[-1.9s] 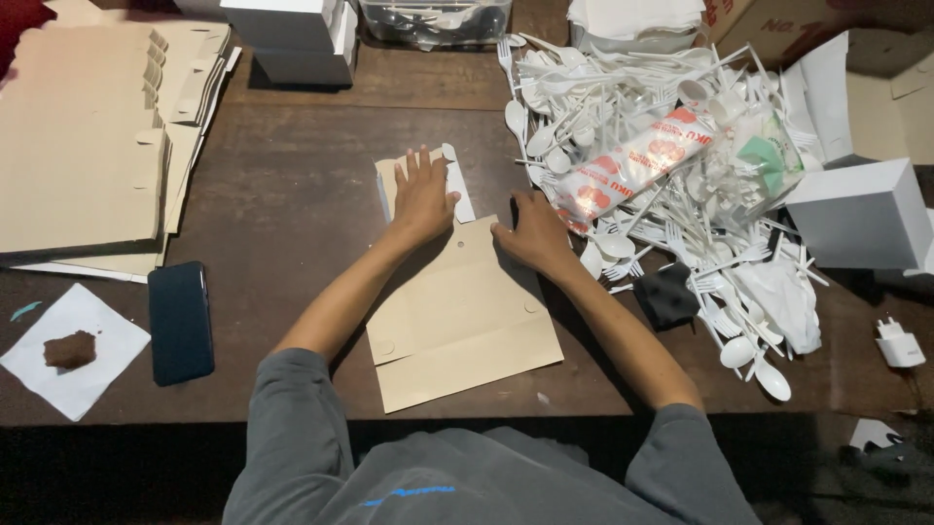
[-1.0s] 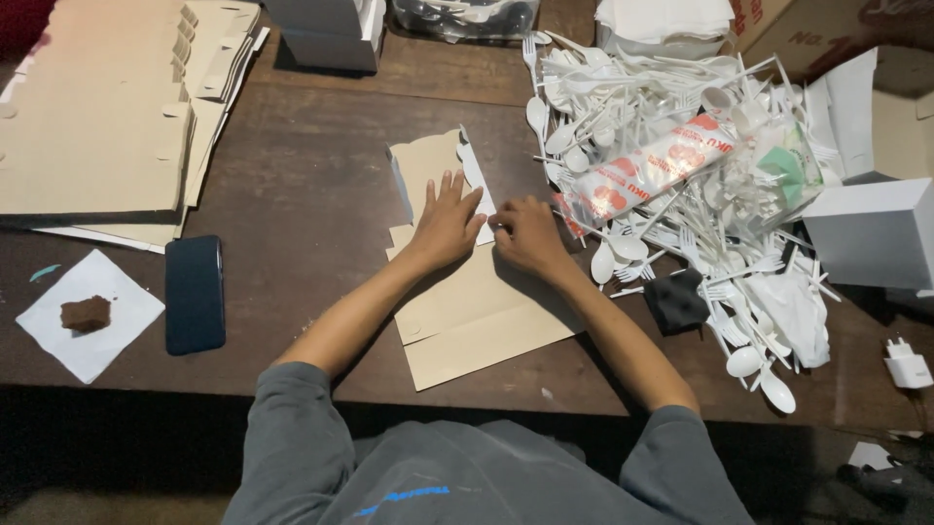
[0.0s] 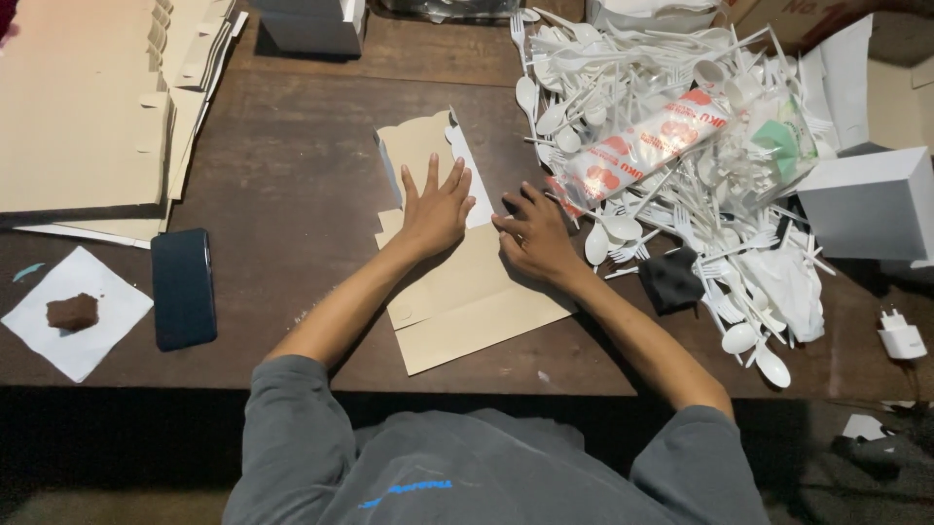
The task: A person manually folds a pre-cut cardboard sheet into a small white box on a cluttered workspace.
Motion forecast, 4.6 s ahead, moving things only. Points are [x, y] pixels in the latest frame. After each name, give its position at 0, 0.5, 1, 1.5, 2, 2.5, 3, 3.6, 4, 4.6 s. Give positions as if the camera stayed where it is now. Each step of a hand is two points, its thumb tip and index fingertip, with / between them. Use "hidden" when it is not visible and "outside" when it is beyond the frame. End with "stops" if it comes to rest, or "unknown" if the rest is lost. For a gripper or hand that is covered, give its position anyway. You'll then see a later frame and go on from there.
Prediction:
pre-cut cardboard box sheet: [458, 246] [442, 221] [444, 211] [443, 207] [438, 200] [434, 197] [410, 196] [400, 193] stops
left hand: [473, 195]/[468, 172] [466, 197]/[457, 184] [458, 198]/[464, 181] [473, 208]/[475, 181] [468, 204]/[473, 179] [469, 203]/[468, 176] [462, 192]/[450, 172] [473, 211]/[475, 197] stops
right hand: [511, 234]/[498, 223] [500, 214]/[517, 174] [482, 218]/[477, 210] [473, 214]/[484, 182] [484, 232]/[495, 212] [503, 240]/[509, 225] [506, 225]/[508, 185] [484, 225]/[478, 199] [495, 224]/[491, 205] [507, 239]/[509, 219]

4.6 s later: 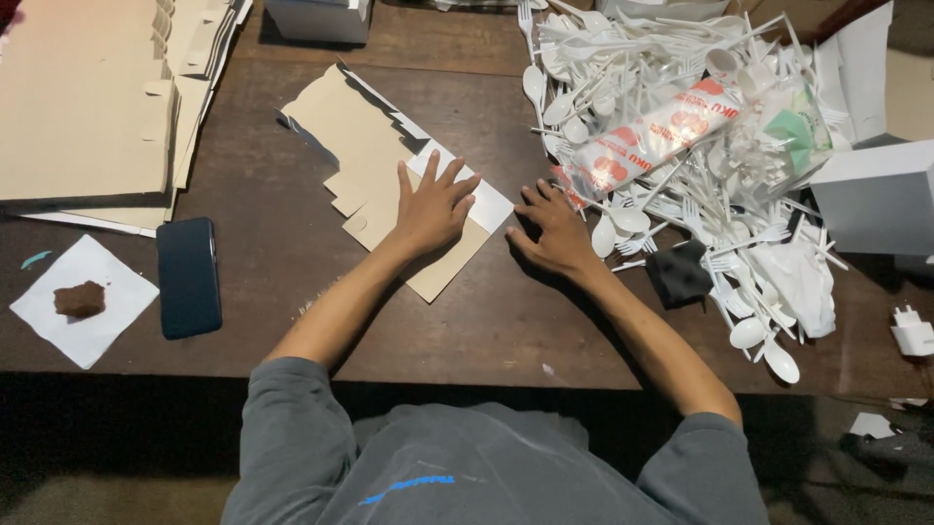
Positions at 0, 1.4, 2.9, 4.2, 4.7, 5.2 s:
pre-cut cardboard box sheet: [400, 184] [422, 195] [418, 191] [421, 192] [418, 207] [421, 199]
left hand: [474, 195]/[478, 179] [445, 212]/[452, 178] [437, 229]/[439, 208] [444, 228]/[437, 203] [428, 271]/[432, 216] [421, 220]/[420, 203]
right hand: [511, 229]/[513, 209] [490, 210]/[502, 213] [470, 230]/[499, 174] [472, 228]/[466, 204] [481, 226]/[473, 201] [458, 225]/[471, 203]

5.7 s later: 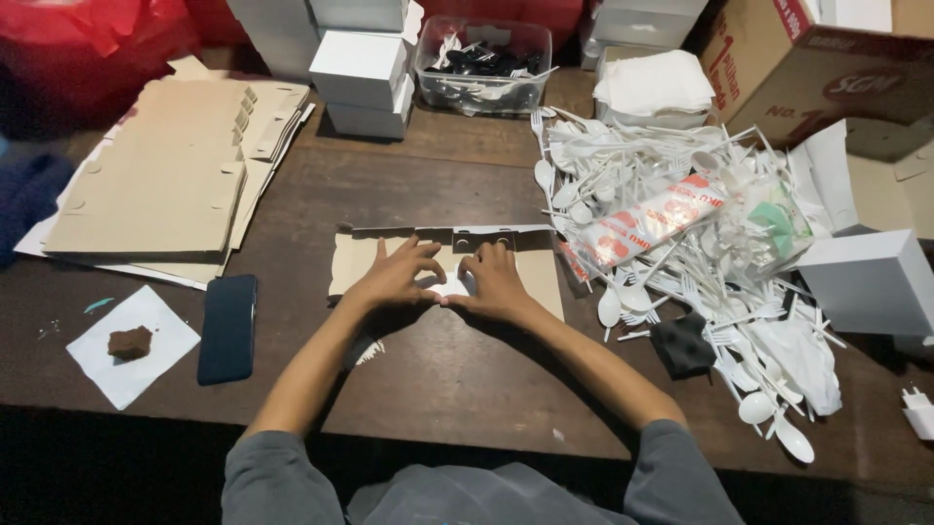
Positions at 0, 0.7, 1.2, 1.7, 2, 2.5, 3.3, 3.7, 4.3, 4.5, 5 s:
pre-cut cardboard box sheet: [444, 268] [444, 267] [441, 266] [443, 262] [441, 262] [436, 263] [435, 250] stops
left hand: [444, 303]/[440, 283] [435, 302]/[440, 280] [429, 300]/[440, 279] [463, 288]/[463, 271] [469, 281]/[468, 272] [484, 272]/[488, 264] [514, 276]/[515, 259] [508, 276]/[513, 269] [509, 271]/[512, 251] [506, 271]/[511, 251] [498, 272]/[511, 254]
right hand: [441, 302]/[465, 278] [437, 297]/[463, 277] [457, 299]/[471, 278] [462, 295]/[473, 277] [509, 314]/[512, 284] [521, 332]/[518, 290] [519, 261]/[523, 260] [518, 270]/[518, 269] [513, 272]/[515, 257] [511, 273]/[518, 258] [521, 273]/[524, 254]

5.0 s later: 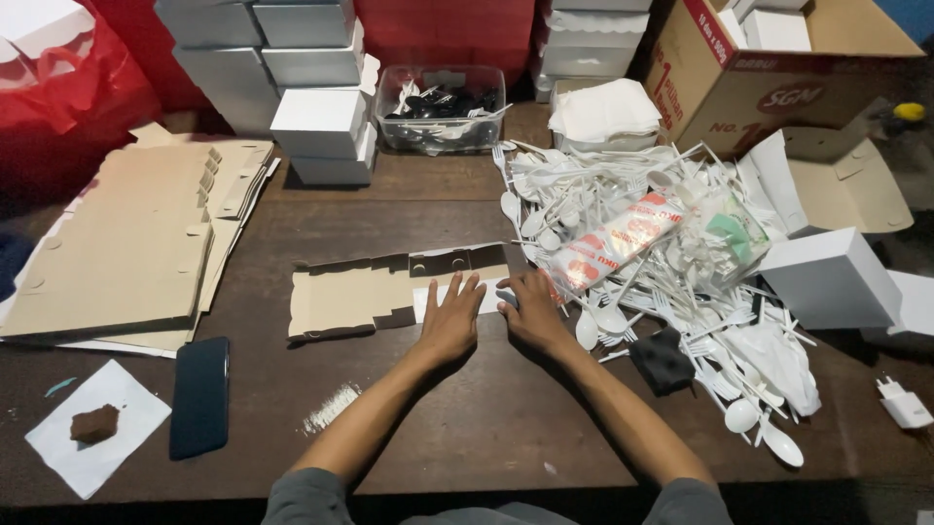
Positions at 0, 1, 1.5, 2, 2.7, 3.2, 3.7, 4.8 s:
pre-cut cardboard box sheet: [403, 290] [406, 292] [405, 294] [412, 265] [431, 281] [457, 264] [457, 267] [453, 236]
left hand: [473, 309]/[484, 289] [461, 291]/[468, 277] [422, 314]/[427, 284] [419, 313]/[431, 297] [419, 329]/[427, 336] [397, 313]/[416, 304] [425, 358]/[422, 305] [429, 288]/[409, 265]
right hand: [498, 307]/[498, 287] [481, 314]/[488, 286] [498, 316]/[506, 302] [466, 319]/[466, 315] [468, 295]/[489, 264] [523, 282]/[519, 279] [517, 343]/[497, 300] [491, 306]/[500, 274]

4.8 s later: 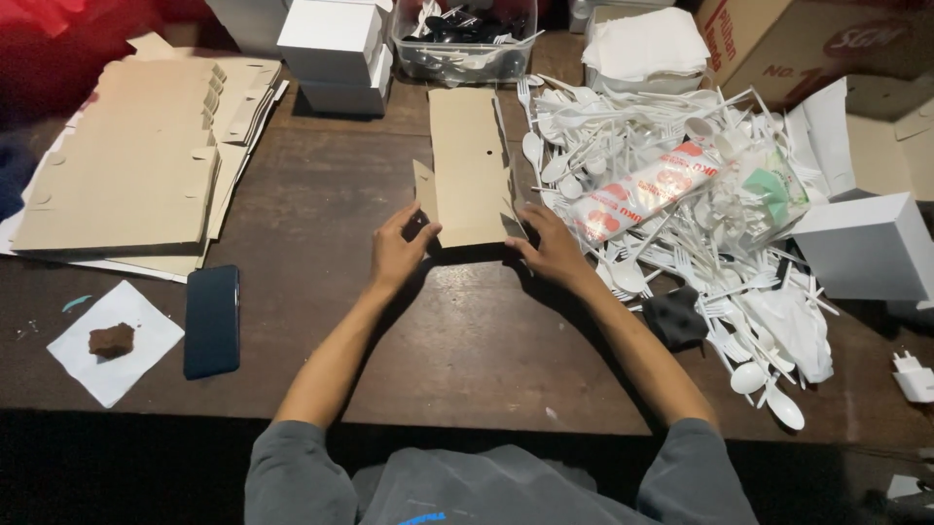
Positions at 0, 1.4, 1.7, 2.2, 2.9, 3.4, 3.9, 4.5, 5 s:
left hand: [442, 226]/[422, 200] [443, 232]/[440, 230] [442, 235]/[429, 227] [449, 234]/[432, 227] [449, 231]/[431, 226] [451, 231]/[434, 224] [458, 228]/[447, 225] [467, 228]/[451, 205] [456, 231]/[457, 213]
right hand: [505, 249]/[516, 216] [450, 220]/[461, 228] [459, 220]/[466, 234] [460, 214]/[466, 223] [461, 212]/[468, 229] [461, 214]/[466, 228] [463, 226]/[464, 227] [459, 225]/[462, 229] [466, 225]/[465, 225]

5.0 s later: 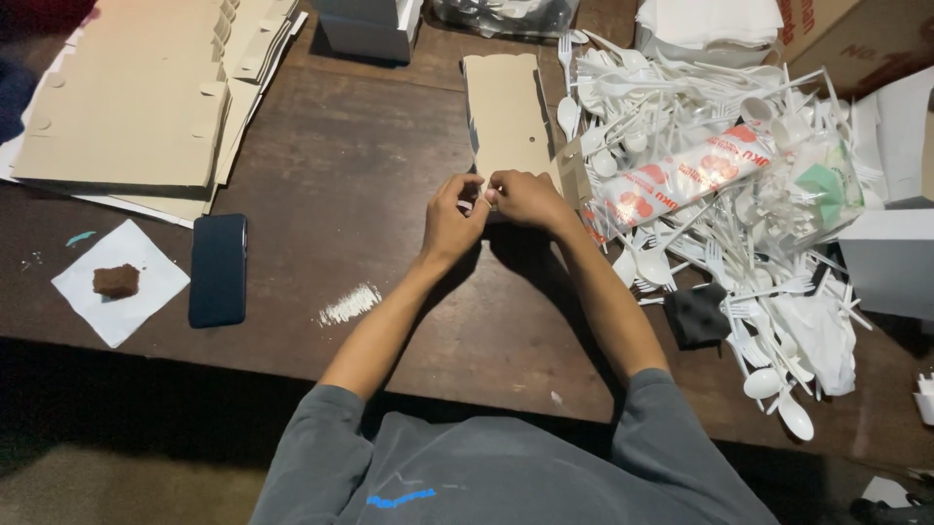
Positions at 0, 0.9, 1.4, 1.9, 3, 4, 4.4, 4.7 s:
pre-cut cardboard box sheet: [514, 140] [501, 145] [489, 137] [487, 134] [480, 126] stops
left hand: [483, 199]/[485, 180] [511, 164]/[509, 155] [534, 188]/[528, 195] [530, 174]/[526, 166] [525, 180]/[519, 159] stops
right hand: [492, 193]/[491, 192] [552, 192]/[568, 201] [536, 188]/[545, 197] [535, 193]/[540, 149] [552, 171]/[566, 134] [544, 173]/[558, 143] [539, 177]/[554, 146] [543, 170]/[541, 167]

